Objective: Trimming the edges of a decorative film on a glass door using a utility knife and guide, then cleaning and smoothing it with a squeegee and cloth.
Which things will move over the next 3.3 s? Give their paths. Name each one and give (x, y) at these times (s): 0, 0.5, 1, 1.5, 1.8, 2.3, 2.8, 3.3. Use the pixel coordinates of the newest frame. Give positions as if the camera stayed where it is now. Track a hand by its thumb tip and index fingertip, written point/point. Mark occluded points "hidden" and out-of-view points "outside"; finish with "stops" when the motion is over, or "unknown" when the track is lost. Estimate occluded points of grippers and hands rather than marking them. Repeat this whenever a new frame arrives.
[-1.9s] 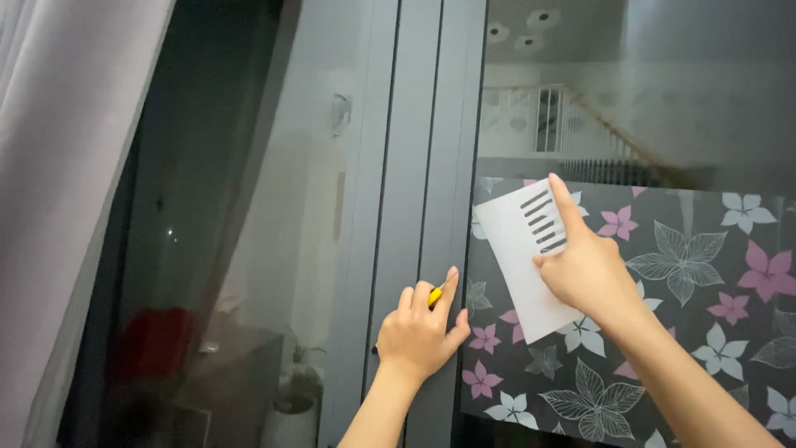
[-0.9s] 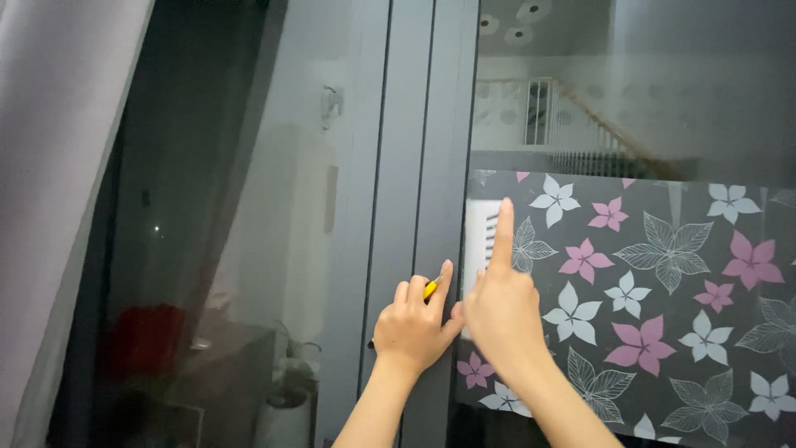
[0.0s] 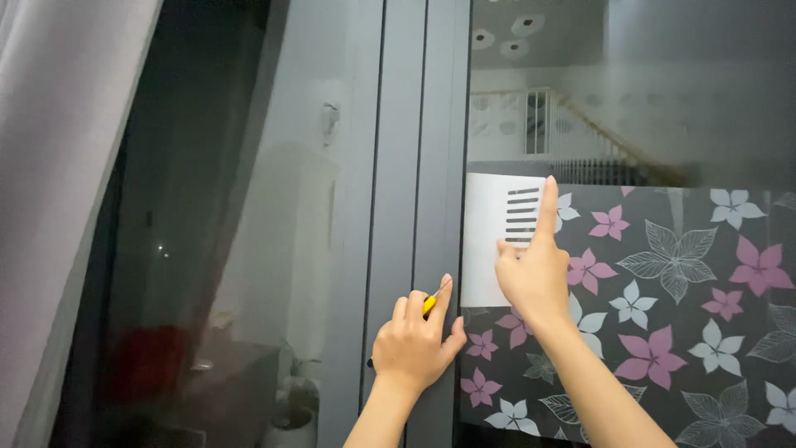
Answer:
white slotted plastic scraper: (502, 238) (564, 250) (507, 156) (500, 146) (561, 138) (510, 185) (662, 241) (687, 212)
right hand: (512, 248)/(555, 180) (564, 260)/(645, 207) (521, 168)/(537, 146) (511, 151)/(527, 128) (570, 153)/(593, 124) (519, 193)/(529, 169) (723, 292)/(665, 229) (733, 255)/(676, 200)

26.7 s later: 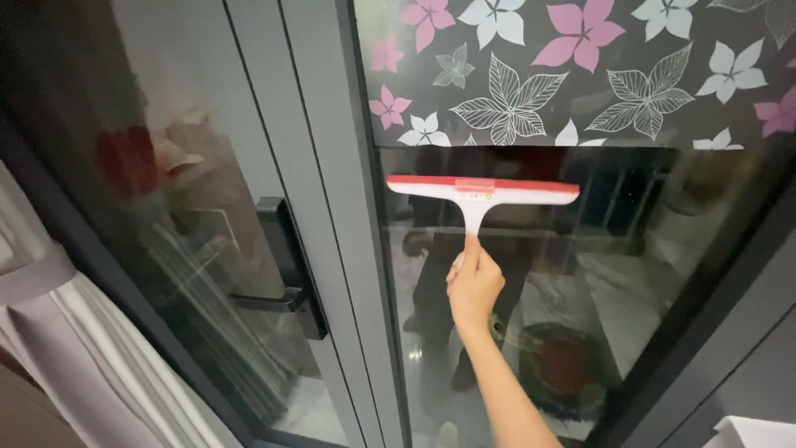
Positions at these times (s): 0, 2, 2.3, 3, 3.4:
red and white squeegee: (476, 204) outside outside stops
right hand: (475, 241)/(453, 283) outside outside outside outside

